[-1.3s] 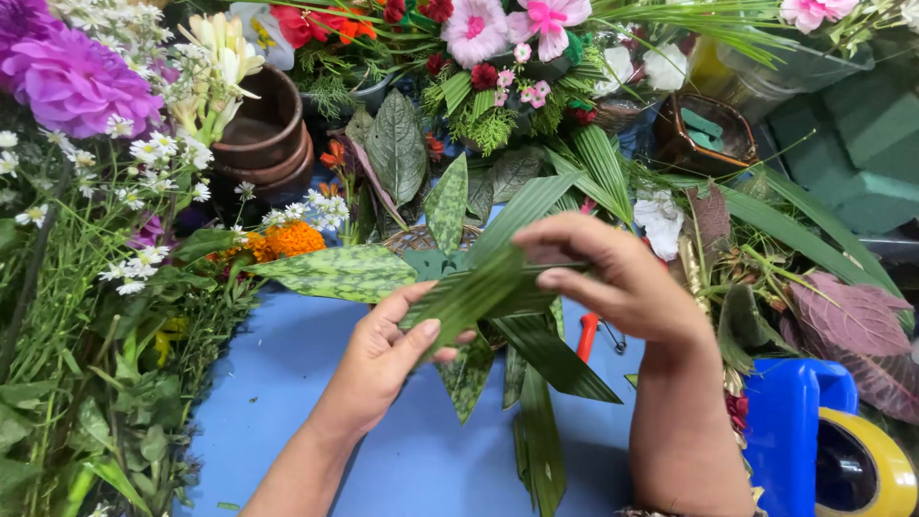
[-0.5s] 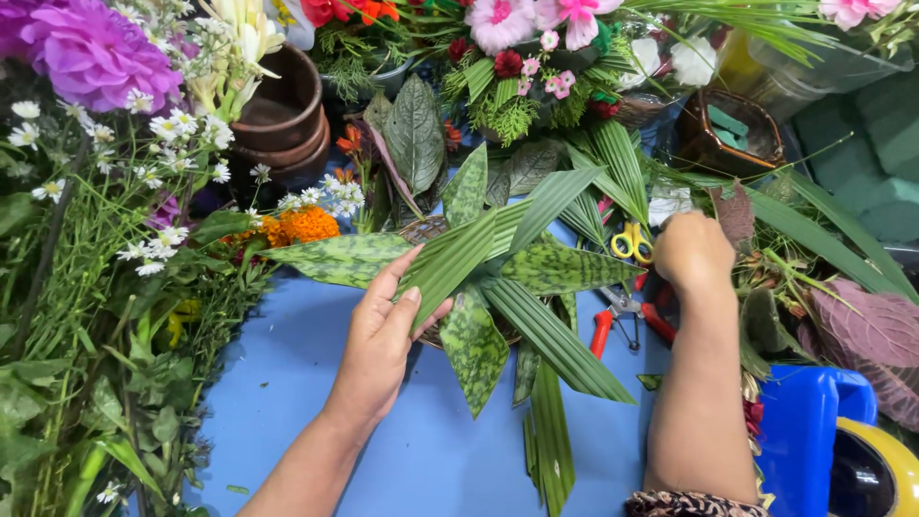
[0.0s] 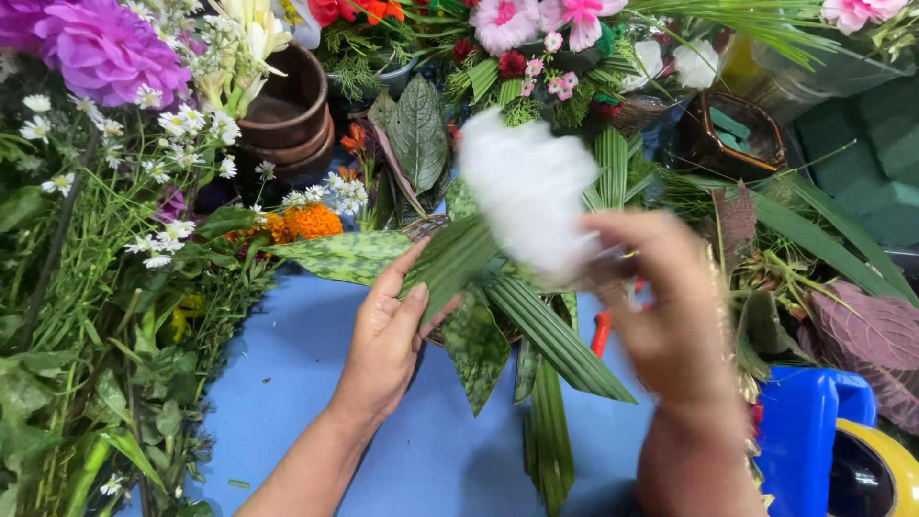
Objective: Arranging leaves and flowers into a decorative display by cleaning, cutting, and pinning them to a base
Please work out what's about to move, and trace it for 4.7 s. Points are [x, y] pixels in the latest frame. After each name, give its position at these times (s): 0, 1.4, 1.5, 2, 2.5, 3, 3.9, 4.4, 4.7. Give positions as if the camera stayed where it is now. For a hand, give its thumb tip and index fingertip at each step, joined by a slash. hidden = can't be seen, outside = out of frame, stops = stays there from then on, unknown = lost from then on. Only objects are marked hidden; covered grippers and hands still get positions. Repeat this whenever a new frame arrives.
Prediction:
ribbed green palm leaf piece: [451, 258] [478, 291] [488, 280] [479, 290] [468, 302] [465, 292] [466, 240] [461, 268] [455, 271]
white wiping cloth: [528, 194] [511, 229] [552, 202] [473, 285] [537, 294] [590, 240] [690, 206] [663, 238] [663, 238]
left hand: [425, 287]/[426, 241] [456, 323]/[461, 281] [452, 319]/[459, 278] [456, 323]/[467, 300] [428, 294]/[432, 283] [447, 305]/[451, 278] [402, 281]/[394, 256] [397, 290]/[389, 258] [394, 289]/[387, 260]
right hand: [589, 271]/[587, 227] [528, 278]/[536, 240] [561, 253]/[583, 217] [482, 315]/[490, 278] [537, 321]/[539, 292] [592, 252]/[611, 248] [706, 206]/[749, 174] [605, 244]/[596, 245] [558, 271]/[541, 251]

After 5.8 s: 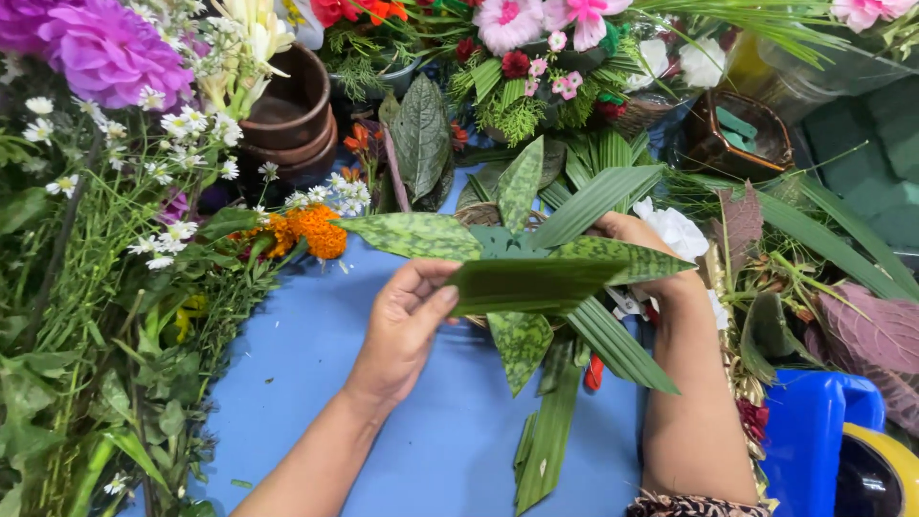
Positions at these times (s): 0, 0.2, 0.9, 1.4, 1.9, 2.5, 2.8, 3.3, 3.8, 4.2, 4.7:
ribbed green palm leaf piece: [531, 283] [492, 262] [474, 254] [483, 239] [528, 282] [550, 292] [550, 276] [653, 204] [718, 188] [544, 272] [451, 230]
ribbed green palm leaf piece: hidden hidden hidden hidden [563, 285] [517, 269] [495, 262] [461, 251] [468, 279] [472, 252] [483, 204]
left hand: [452, 292]/[454, 266] [417, 280]/[418, 254] [403, 279]/[401, 253] [422, 287]/[413, 255] [456, 321]/[468, 278] [465, 328]/[507, 315] [487, 342]/[516, 325] [432, 290]/[452, 277] [437, 308]/[454, 268] [470, 342]/[486, 297] [443, 300]/[454, 284]
right hand: [588, 256]/[575, 225] [579, 264]/[571, 236] [596, 296]/[620, 287] [668, 282]/[674, 257] [648, 292]/[666, 208] [570, 289]/[566, 279] [577, 257]/[566, 246] [690, 202]/[690, 172] [748, 183]/[752, 159] [570, 274]/[561, 254] [697, 182]/[695, 171]

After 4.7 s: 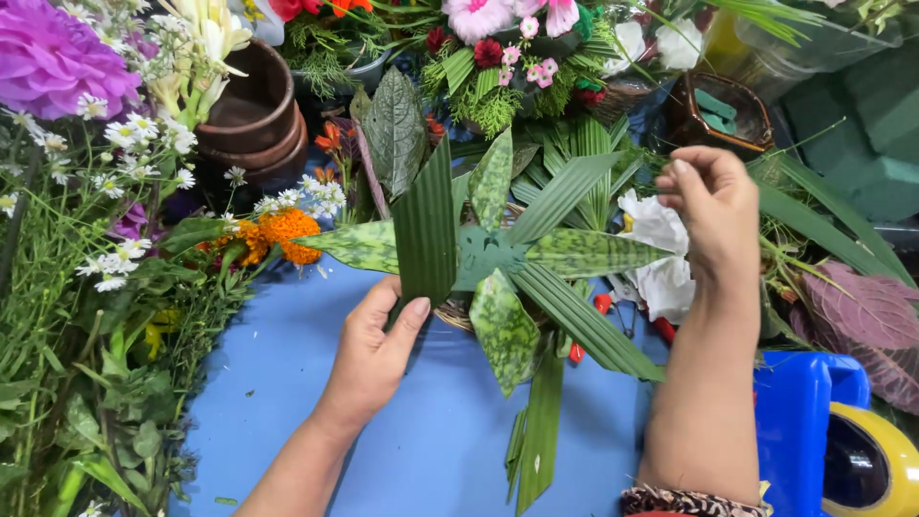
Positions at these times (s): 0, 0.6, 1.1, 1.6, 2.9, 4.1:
ribbed green palm leaf piece: [427, 230] [470, 249] [436, 239] [438, 242] [598, 213] [433, 152]
ribbed green palm leaf piece: [458, 201] [454, 233] [471, 251] [474, 254] [476, 277] [520, 318]
left hand: [422, 302]/[432, 285] [434, 307]/[449, 300] [433, 301]/[447, 291] [434, 305]/[447, 289] [442, 327]/[431, 264] [452, 340]/[462, 334]
right hand: [677, 168]/[674, 157] [566, 188]/[566, 192] [572, 190]/[572, 188] [584, 186]/[576, 191] [595, 251]/[591, 219] [447, 167]/[454, 161]

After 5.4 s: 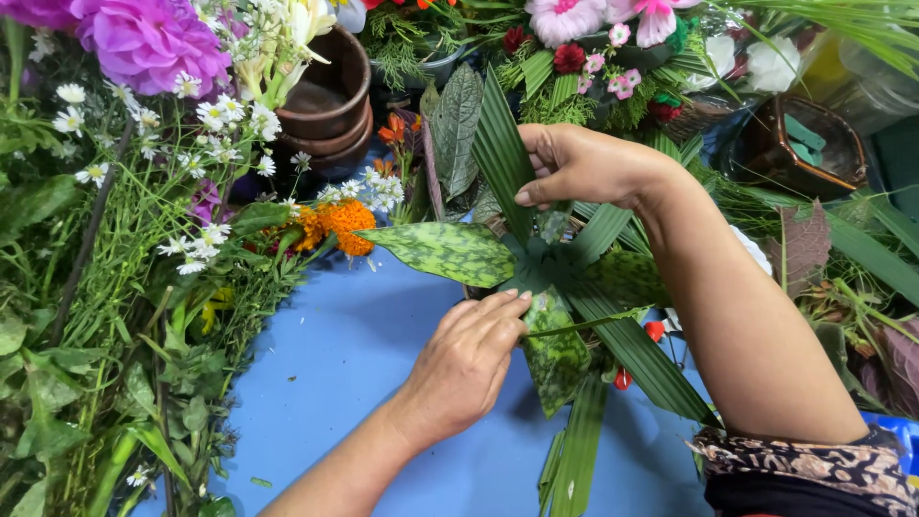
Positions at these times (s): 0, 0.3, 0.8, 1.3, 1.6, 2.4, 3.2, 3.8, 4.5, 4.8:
ribbed green palm leaf piece: [580, 326] [578, 325] [578, 322] [578, 321] [582, 319] [582, 318] [574, 311] [573, 304] stops
left hand: [509, 342]/[522, 334] [507, 343]/[523, 333] [510, 340]/[523, 330] [512, 340]/[523, 328] [512, 340]/[523, 328] [512, 340]/[523, 328] [513, 336]/[523, 319] [512, 336]/[524, 310] [513, 336]/[528, 296] [512, 337]/[527, 297]
right hand: [514, 204]/[503, 183] [516, 211]/[504, 195] [515, 207]/[515, 192] [512, 210]/[492, 189] [514, 210]/[506, 190] [522, 227]/[533, 207] [524, 233]/[542, 210] [521, 233]/[536, 212] [528, 202]/[523, 188] [536, 182]/[528, 177]

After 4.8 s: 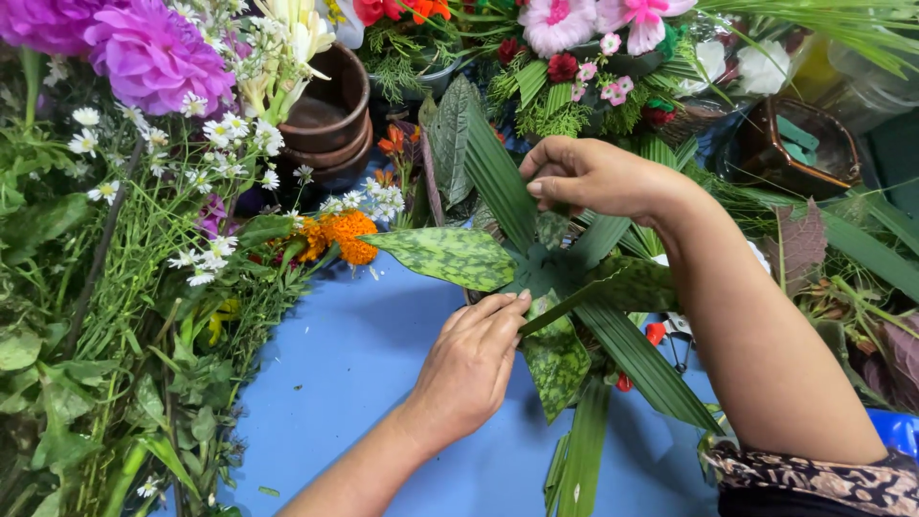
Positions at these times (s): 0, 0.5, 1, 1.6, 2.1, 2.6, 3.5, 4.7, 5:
ribbed green palm leaf piece: [498, 175] [497, 176] [510, 164] [516, 161] [509, 175] [505, 177] [514, 170] [507, 175] [506, 177]
right hand: [532, 188]/[524, 183] [517, 220]/[532, 216] [521, 213]/[523, 204] [525, 214]/[520, 199] [526, 229]/[530, 216] [526, 237]/[535, 225] [531, 233]/[515, 209] [522, 239]/[511, 219] [528, 247]/[532, 230]

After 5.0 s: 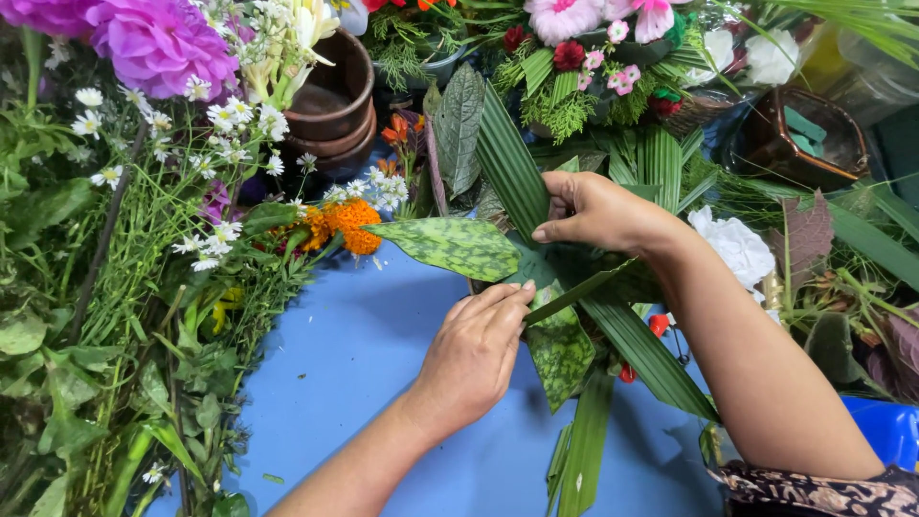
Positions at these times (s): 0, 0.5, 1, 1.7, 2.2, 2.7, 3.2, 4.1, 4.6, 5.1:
ribbed green palm leaf piece: [511, 167] [511, 167] [517, 168] [517, 170] [516, 171] [515, 172] [515, 172] [587, 94] [531, 291] [455, 257]
ribbed green palm leaf piece: [580, 292] [578, 291] [578, 291] [577, 293] [577, 291] [576, 296] [573, 299] [559, 281] [483, 224] [417, 198]
left hand: [518, 328]/[532, 291] [519, 326]/[532, 291] [517, 327]/[532, 290] [517, 328]/[533, 290] [517, 326]/[532, 289] [520, 329]/[534, 292] [518, 330]/[534, 292] [503, 328]/[529, 288] [492, 348]/[498, 304] [419, 280]/[419, 275]
right hand: [533, 238]/[537, 221] [532, 239]/[534, 220] [536, 240]/[536, 205] [532, 240]/[532, 199] [532, 244]/[534, 204] [574, 211]/[551, 160] [583, 176]/[566, 154] [602, 113]/[604, 109] [572, 305]/[571, 289] [604, 443]/[600, 440]

